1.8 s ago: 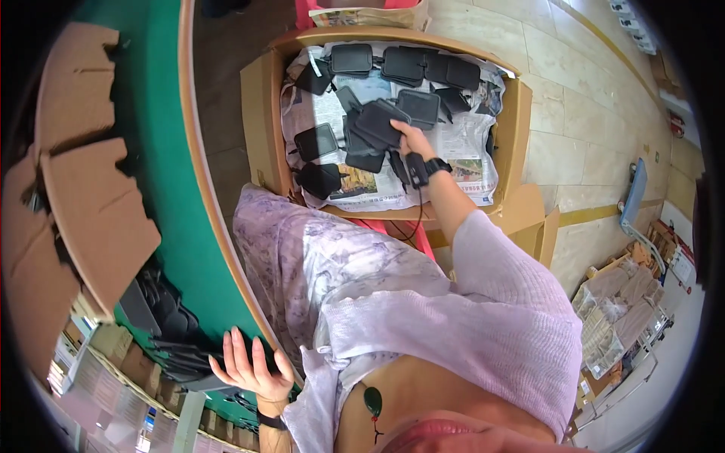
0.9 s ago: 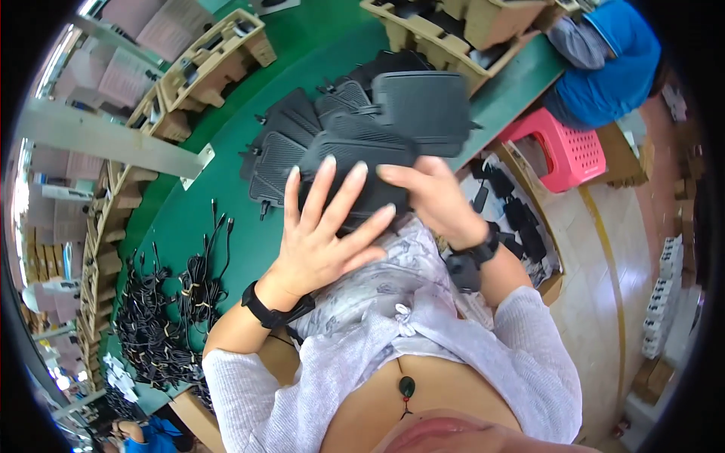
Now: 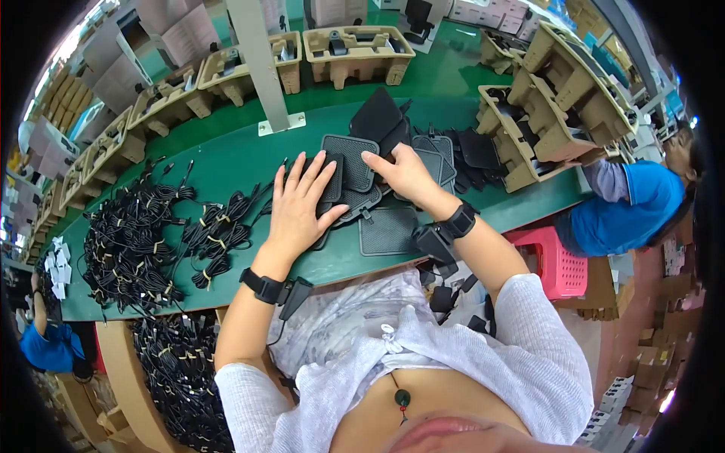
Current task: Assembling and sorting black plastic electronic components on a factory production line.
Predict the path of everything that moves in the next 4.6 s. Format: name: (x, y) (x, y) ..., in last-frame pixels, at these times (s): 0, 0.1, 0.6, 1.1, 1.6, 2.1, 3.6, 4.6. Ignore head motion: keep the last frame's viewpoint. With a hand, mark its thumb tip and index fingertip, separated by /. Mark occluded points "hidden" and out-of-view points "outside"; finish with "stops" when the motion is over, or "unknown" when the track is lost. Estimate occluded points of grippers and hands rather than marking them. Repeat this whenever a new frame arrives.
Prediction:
black plastic pad: hidden hidden (322, 125) (322, 125) (322, 125) hidden (338, 111) (426, 24)
left hand: (345, 210)/(333, 165) (346, 208)/(334, 164) (343, 198)/(328, 154) (323, 177)/(302, 145) (313, 166)/(299, 142) (312, 169)/(302, 147) (332, 180)/(305, 140) (313, 180)/(305, 155)
right hand: (364, 156)/(369, 153) (368, 149)/(375, 148) (409, 245)/(414, 234) (388, 259)/(388, 244) (400, 295)/(407, 291) (357, 256)/(355, 248) (339, 88)/(342, 76) (436, 28)/(447, 31)

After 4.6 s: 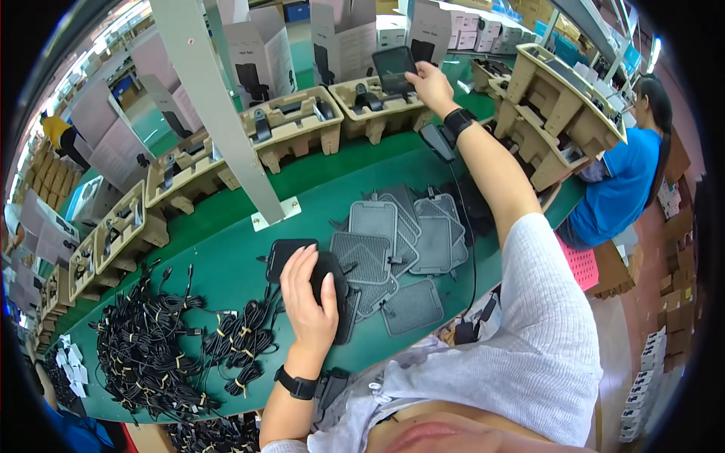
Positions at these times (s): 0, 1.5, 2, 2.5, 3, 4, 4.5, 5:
black plastic pad: (394, 70) hidden hidden hidden hidden (433, 78) stops
coiled black USB cable: hidden (197, 297) (193, 218) (270, 202) (287, 237) (397, 115) hidden hidden
left hand: (328, 276)/(314, 254) (314, 248)/(301, 232) (309, 252)/(294, 231) (303, 254)/(298, 242) (268, 262)/(282, 244) (297, 263)/(300, 261) (296, 269)/(294, 265) (290, 276)/(288, 272)
right hand: (405, 72)/(416, 73) (212, 293)/(192, 282) (204, 230)/(181, 205) (267, 205)/(264, 214) (295, 268)/(288, 253) (400, 122)/(402, 111) (406, 73)/(412, 72) (399, 74)/(402, 72)

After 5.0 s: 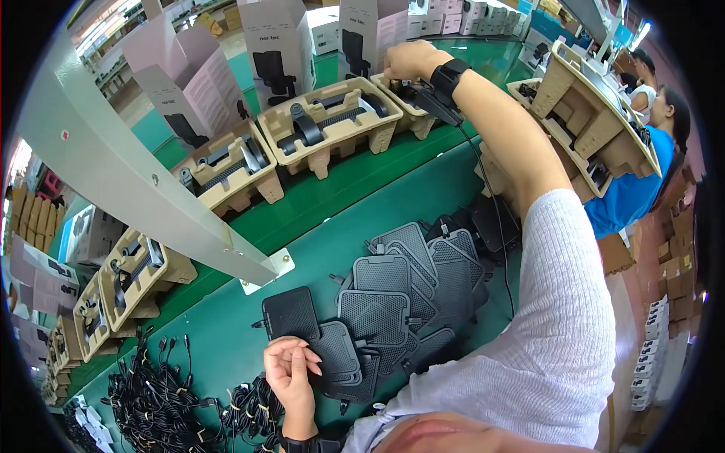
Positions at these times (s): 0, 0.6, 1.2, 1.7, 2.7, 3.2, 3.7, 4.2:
black plastic pad: (290, 315) (290, 315) (290, 315) (290, 315) (375, 60) hidden hidden hidden
coiled black USB cable: hidden hidden hidden hidden hidden hidden (237, 397) (205, 334)
left hand: (298, 347)/(295, 342) (293, 349)/(291, 345) (273, 358)/(274, 354) (271, 346)/(267, 323) (284, 343)/(272, 329) (295, 337)/(289, 329) (324, 332)/(293, 298) (296, 365)/(274, 366)
right hand: (396, 76)/(399, 72) (387, 77)/(394, 71) (404, 78)/(409, 72) (320, 261)/(279, 280) (385, 58)/(395, 58) (359, 108)/(366, 93) (251, 398)/(236, 399) (213, 351)/(194, 325)

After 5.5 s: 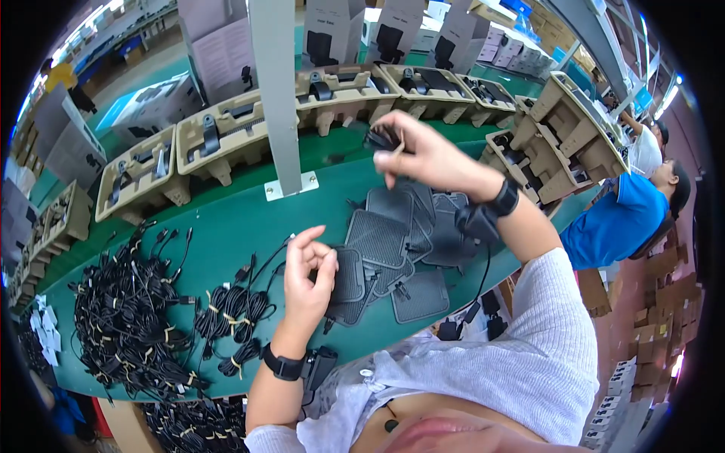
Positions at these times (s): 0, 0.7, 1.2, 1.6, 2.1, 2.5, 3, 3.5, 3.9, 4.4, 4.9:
coiled black USB cable: (384, 140) (412, 66) (397, 66) (397, 70) hidden hidden hidden hidden hidden hidden hidden
black plastic pad: (343, 275) (343, 275) (343, 275) (343, 275) (343, 275) (343, 275) (302, 282) (306, 247) (303, 237) (404, 48) (389, 60)
left hand: (335, 256)/(323, 229) (299, 253)/(284, 228) (294, 257)/(282, 232) (291, 263)/(280, 240) (290, 261)/(285, 239) (251, 249)/(247, 237) (256, 241)/(255, 233) (282, 247)/(268, 233) (268, 239)/(264, 235) (261, 242)/(254, 234) (268, 248)/(260, 235)
right hand: (382, 154)/(373, 132) (408, 70)/(414, 64) (399, 67)/(403, 66) (400, 72)/(403, 69) (412, 68)/(413, 63) (322, 200)/(316, 173) (312, 280)/(303, 241) (303, 222)/(299, 211) (300, 219)/(291, 202) (414, 41)/(422, 44) (401, 51)/(407, 54)

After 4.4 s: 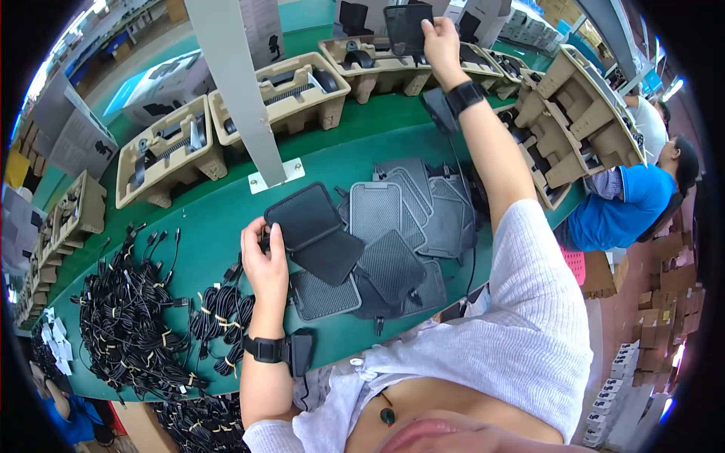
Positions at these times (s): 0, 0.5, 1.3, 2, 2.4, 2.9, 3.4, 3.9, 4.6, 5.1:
black plastic pad: (408, 28) (391, 42) hidden hidden hidden (431, 46) stops
black plastic pad: (392, 266) (392, 266) (405, 266) (384, 273) (367, 278) hidden hidden hidden hidden hidden
coiled black USB cable: hidden hidden (217, 309) (222, 296) (192, 210) (294, 201) (351, 190) (403, 37) (390, 43) (382, 47)
left hand: (271, 228)/(263, 221) (278, 234)/(270, 220) (418, 334)/(433, 313) (382, 273)/(394, 269) (325, 253)/(330, 239) (287, 218)/(322, 212) (320, 232)/(330, 224) (307, 237)/(310, 230) (296, 248)/(301, 243) (287, 252)/(293, 247)
right hand: (418, 21)/(425, 24) (403, 32)/(409, 35) (300, 141)/(277, 149) (228, 309)/(217, 292) (202, 215)/(207, 206) (303, 201)/(291, 180) (374, 222)/(341, 190) (398, 38)/(413, 41) (399, 49)/(406, 49) (376, 49)/(383, 45)

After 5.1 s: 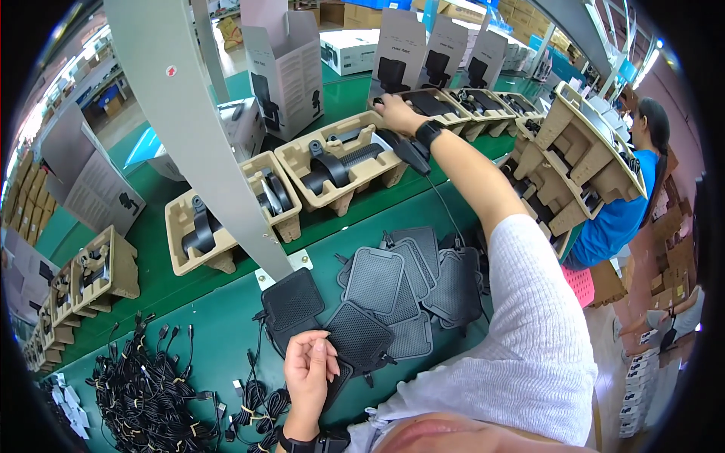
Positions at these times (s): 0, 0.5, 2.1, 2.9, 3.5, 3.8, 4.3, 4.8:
black plastic pad: (374, 280) (374, 280) (361, 246) (379, 125) (398, 128) (398, 128) hidden hidden
left hand: (321, 342)/(324, 335) (314, 343)/(318, 338) (327, 335)/(329, 329) (317, 344)/(320, 338) (321, 347)/(322, 340) (337, 336)/(339, 328) (359, 326)/(357, 318) (364, 320)/(358, 293)
right hand: (374, 108)/(379, 102) (382, 109)/(387, 105) (366, 212)/(361, 186) (390, 110)/(395, 102) (419, 101)/(409, 98) (440, 104)/(432, 101) (285, 328)/(265, 334) (268, 389)/(248, 384)

